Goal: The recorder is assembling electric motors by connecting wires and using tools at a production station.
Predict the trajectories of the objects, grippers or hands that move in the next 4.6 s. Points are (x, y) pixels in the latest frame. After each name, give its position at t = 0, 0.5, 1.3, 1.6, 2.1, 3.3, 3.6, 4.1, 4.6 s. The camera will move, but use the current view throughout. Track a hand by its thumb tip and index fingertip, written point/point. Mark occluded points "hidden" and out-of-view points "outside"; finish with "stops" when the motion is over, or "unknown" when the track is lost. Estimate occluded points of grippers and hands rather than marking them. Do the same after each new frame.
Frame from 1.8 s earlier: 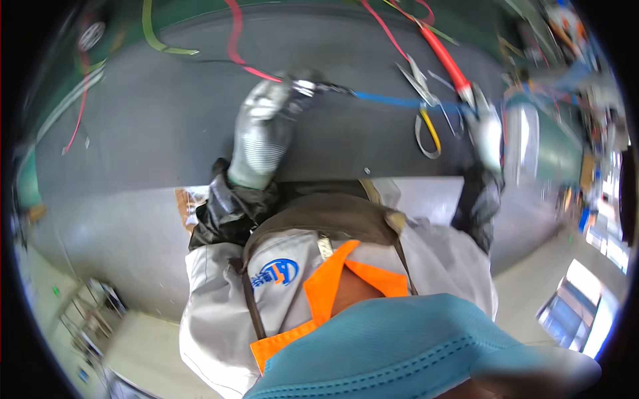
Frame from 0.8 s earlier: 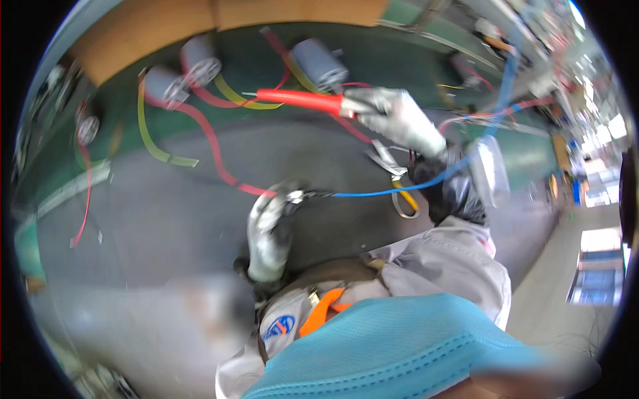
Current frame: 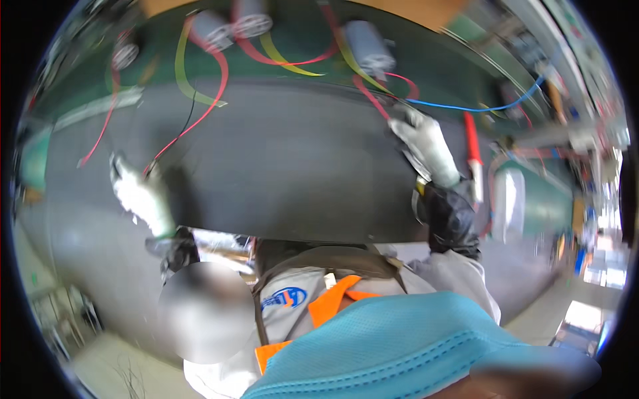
gray motor with wires: (252, 17) (236, 22) (309, 236) (317, 243) (293, 217) (331, 226) (326, 229) (338, 226) (345, 230)
white zip tie: (450, 171) (450, 171) (450, 171) (450, 171) (450, 171) (312, 202) (309, 168) (338, 175) (346, 177)
left hand: (154, 158)/(128, 149) (236, 130)/(235, 108) (284, 207)/(278, 171) (228, 217)/(248, 217) (262, 174)/(245, 173) (299, 190)/(287, 214) (301, 177)/(296, 182) (317, 184)/(316, 180) (331, 182)/(336, 169)
right hand: (381, 122)/(377, 112) (244, 30)/(249, 21) (343, 214)/(334, 162) (311, 267)/(310, 253) (363, 201)/(349, 193) (340, 223)/(336, 211) (336, 216)/(334, 203) (359, 175)/(356, 148) (353, 174)/(343, 161)

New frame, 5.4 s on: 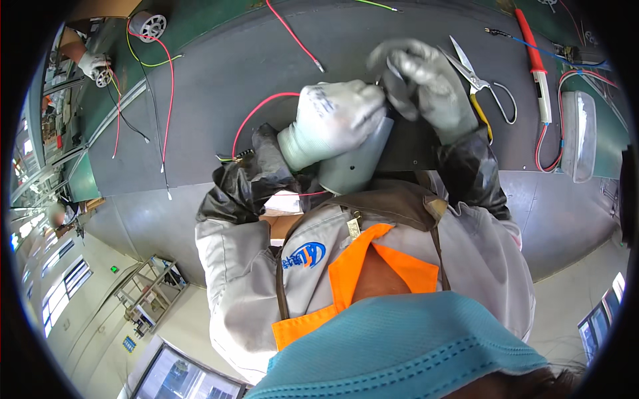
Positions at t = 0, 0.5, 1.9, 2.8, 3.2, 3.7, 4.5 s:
blue test lead with clip: (532, 46) (532, 46) (532, 46) (532, 46) (465, 88) (490, 156) (480, 138)
yellow-handled scissors: (476, 86) (476, 86) (475, 103) (502, 96) stops
gray motor with wires: (356, 152) (338, 144) outside stops
white zip tie: (387, 89) (400, 92) (371, 103) hidden hidden hidden hidden
left hand: (377, 109)/(376, 101) (364, 115)/(367, 100) (250, 188)/(273, 171) (299, 22)/(302, 6) (352, 115)/(369, 105) (428, 74)/(442, 73) (426, 77)/(442, 80)
right hand: (398, 55)/(377, 62) (392, 42)/(378, 37) (474, 118)/(481, 95) (497, 71)/(492, 58) (440, 95)/(438, 91) (461, 121)/(466, 78) (452, 104)/(466, 66)

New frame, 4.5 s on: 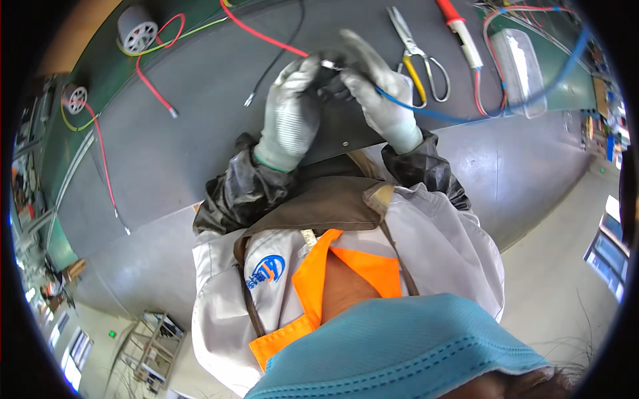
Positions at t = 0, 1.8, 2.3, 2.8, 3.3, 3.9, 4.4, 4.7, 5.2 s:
blue test lead with clip: (397, 103) (474, 13) (465, 11) (457, 10) stops
gray motor with wires: (137, 30) (137, 30) (137, 30) (151, 43) (228, 128) (222, 126) (208, 134) (224, 138) (252, 152)
left hand: (309, 58)/(331, 56) (325, 79)/(329, 93) (129, 113)/(115, 112) (245, 118)/(247, 97) (194, 112)/(180, 93) (163, 139)/(200, 142) (171, 118)/(188, 136) (184, 116)/(201, 128) (226, 114)/(228, 125)
right hand: (349, 76)/(350, 33) (468, 31)/(451, 24) (156, 26)/(157, 26) (169, 35)/(153, 27) (278, 159)/(221, 161) (243, 257)/(233, 246) (242, 160)/(225, 150) (398, 24)/(401, 4) (532, 59)/(529, 58)

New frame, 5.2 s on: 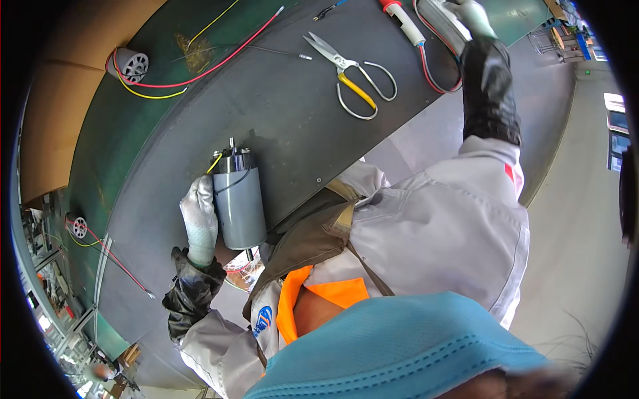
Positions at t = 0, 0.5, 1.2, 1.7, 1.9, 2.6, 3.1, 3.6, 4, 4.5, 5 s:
yellow-handled scissors: (344, 68) (344, 68) (344, 68) (344, 68) (344, 68) (344, 68) (344, 68) (344, 68) (344, 68) (344, 68) (386, 99)
gray motor with wires: (239, 201) (244, 202) (250, 201) (246, 196) (241, 201) (250, 193) (257, 195) (260, 184) (264, 196) stops
white zip tie: hidden hidden hidden (248, 182) (240, 185) (239, 133) (246, 137) (258, 120) (257, 116) (256, 111) (248, 127)
left hand: (203, 177)/(211, 186) (201, 180)/(215, 196) (210, 181)/(213, 202) (209, 173)/(216, 200) (200, 185)/(216, 203) (232, 154)/(231, 150) (242, 150)/(232, 133) (250, 156)/(239, 148) (258, 163)/(253, 150) (247, 166)/(239, 151) (214, 125)/(246, 105)
right hand: (446, 2)/(444, 3) (444, 3)/(448, 7) outside (268, 161)/(254, 152) (261, 178)/(245, 173) (236, 128)/(226, 117) (245, 131)/(239, 125) (251, 91)/(248, 83) (257, 116)/(253, 130) (278, 81)/(274, 70) (404, 124)/(399, 92)

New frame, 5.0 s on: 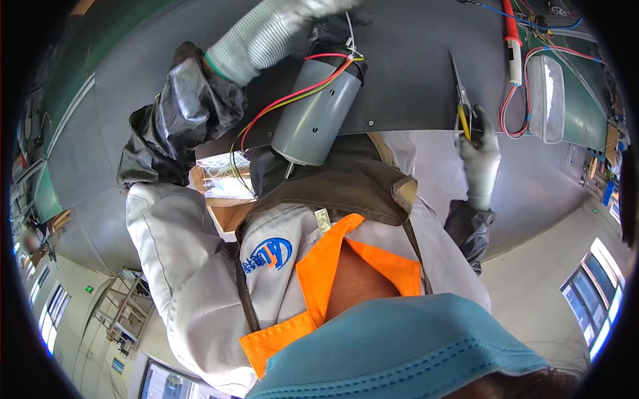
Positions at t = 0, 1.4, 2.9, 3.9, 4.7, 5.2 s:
red and white test probe: (512, 38) (512, 38) (512, 38) outside outside (494, 10)
blue test lead with clip: (499, 13) (499, 13) (434, 106) (420, 63) (429, 74) (416, 70)
yellow-handled scissors: (463, 105) hidden (477, 71) stops
gray motor with wires: (318, 108) outside hidden hidden hidden hidden
left hand: (325, 5)/(363, 13) outside (348, 8)/(359, 13) (323, 28)/(344, 25) (327, 29)/(350, 26) (315, 29)/(345, 24)
right hand: (463, 136)/(476, 108) outside (382, 49)/(393, 6) outside outside (501, 25)/(505, 19)

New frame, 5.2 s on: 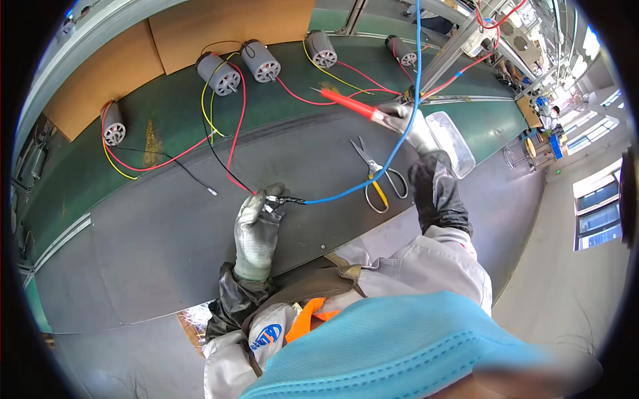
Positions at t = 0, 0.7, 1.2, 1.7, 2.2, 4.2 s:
red and white test probe: (367, 112) (402, 131) stops
blue test lead with clip: (329, 199) (333, 109) stops
gray motor with wires: (260, 62) (260, 62) (257, 68) (287, 106) (291, 226) (303, 221)
left hand: (252, 199)/(270, 188) (150, 208)/(159, 195) (100, 253)/(102, 231) (121, 248)/(123, 212) (268, 213)/(261, 188) (278, 185)/(276, 175)
right hand: (376, 120)/(378, 112) (335, 141)/(333, 133) (261, 78)/(250, 66) (315, 129)/(312, 123) (317, 234)/(302, 205) (428, 133)/(426, 128)

